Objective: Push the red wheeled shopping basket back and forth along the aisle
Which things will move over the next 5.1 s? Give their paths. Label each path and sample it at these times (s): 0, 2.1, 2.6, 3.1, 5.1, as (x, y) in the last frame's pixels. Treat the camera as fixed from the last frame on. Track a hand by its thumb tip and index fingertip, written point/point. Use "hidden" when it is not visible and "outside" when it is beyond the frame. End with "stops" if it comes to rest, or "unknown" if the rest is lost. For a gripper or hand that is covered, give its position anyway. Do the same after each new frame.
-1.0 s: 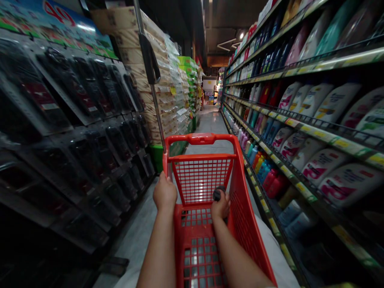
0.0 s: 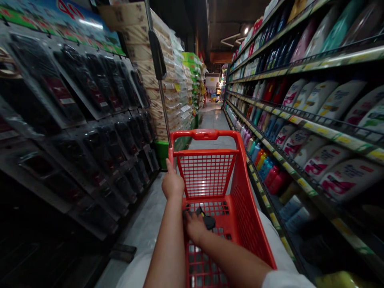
red wheeled shopping basket: (213, 206) (213, 213) (214, 215) (214, 214) (209, 211)
dark gray cleaning cloth: (204, 220) (197, 244) (218, 212) (198, 234) (228, 190)
right hand: (187, 224)/(182, 220) (188, 265)/(183, 246) (212, 212)/(206, 203) (194, 253)/(186, 238) (217, 199)/(219, 198)

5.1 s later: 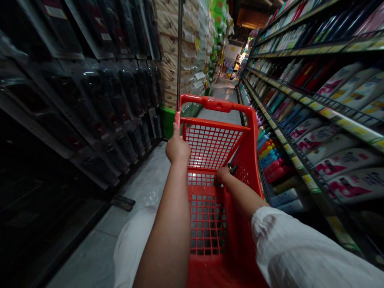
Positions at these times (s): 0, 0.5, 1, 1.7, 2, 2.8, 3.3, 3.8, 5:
red wheeled shopping basket: (213, 186) (218, 184) (214, 184) (211, 182) (212, 179) (208, 180) (208, 181) hidden (215, 184)
dark gray cleaning cloth: (229, 170) (229, 175) (228, 180) (219, 182) (187, 182) (183, 163) (180, 147) (185, 166) (182, 163)
left hand: (181, 139)/(174, 123) (182, 138)/(176, 123) (179, 138)/(172, 123) (178, 135)/(171, 122) (177, 135)/(170, 122) (174, 133)/(169, 122) (174, 122)/(178, 126) unknown

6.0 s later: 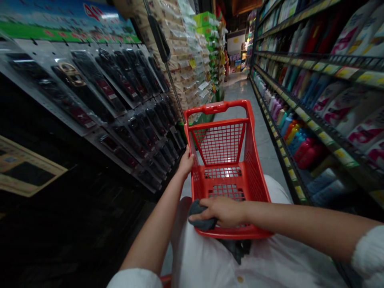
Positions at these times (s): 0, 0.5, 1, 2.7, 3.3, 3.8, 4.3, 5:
dark gray cleaning cloth: (202, 215) (203, 223) hidden (195, 142) hidden hidden (203, 216) (206, 215)
right hand: (209, 217)/(188, 214) (217, 224)/(197, 236) unknown

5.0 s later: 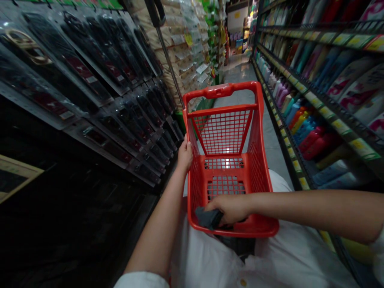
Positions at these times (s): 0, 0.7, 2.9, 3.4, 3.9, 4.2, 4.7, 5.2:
red wheeled shopping basket: (227, 162) (225, 161) (225, 159) (229, 158) (230, 159) (229, 159) (227, 158) (215, 161)
dark gray cleaning cloth: (209, 217) (227, 228) hidden (233, 209) (242, 206) (218, 218) (224, 226) (247, 150)
left hand: (190, 141)/(189, 133) (191, 139)/(189, 131) (188, 152)/(189, 148) (192, 151)/(193, 148) (195, 159)/(192, 144) (196, 147)/(192, 134) (192, 145)/(189, 131) (184, 152)/(177, 138)
right hand: (223, 228)/(213, 227) (236, 220)/(224, 239) unknown

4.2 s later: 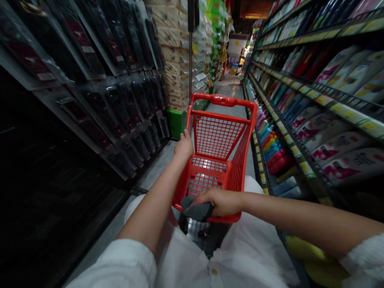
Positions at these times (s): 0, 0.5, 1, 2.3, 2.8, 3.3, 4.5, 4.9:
red wheeled shopping basket: (213, 162) (211, 161) (200, 161) (202, 170) stops
dark gray cleaning cloth: (197, 210) (201, 218) (230, 154) (219, 123) (227, 184) (224, 190) hidden hidden
left hand: (185, 145)/(184, 132) (182, 143)/(181, 129) (173, 147)/(168, 133) (177, 139)/(160, 128) (175, 139)/(170, 128) (176, 140)/(173, 132) (179, 143)/(175, 133) (179, 143)/(176, 136)
right hand: (207, 217)/(194, 216) (211, 224)/(198, 226) (230, 167)/(224, 170) (223, 128)/(217, 127) (235, 199)/(227, 201) (233, 202)/(226, 204) unknown

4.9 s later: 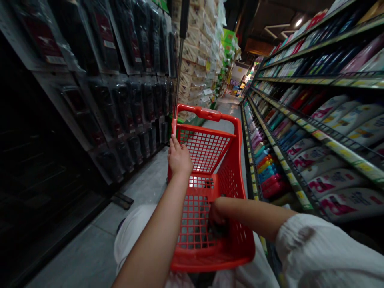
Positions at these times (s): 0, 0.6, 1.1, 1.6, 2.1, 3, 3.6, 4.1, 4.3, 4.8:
red wheeled shopping basket: (207, 188) (205, 185) (207, 185) (207, 184) (206, 184) (207, 185) (205, 186) (203, 183) stops
dark gray cleaning cloth: hidden hidden (226, 157) (226, 201) (226, 200) (221, 194) (221, 168) (214, 174) (212, 175) (190, 187)
left hand: (186, 154)/(183, 146) (183, 153)/(183, 148) (185, 154)/(185, 151) (185, 155)/(185, 152) (186, 154)/(185, 151) (185, 154)/(185, 152) (185, 155)/(185, 152) (184, 154)/(183, 144) (181, 152)/(172, 136) (181, 151)/(172, 138)

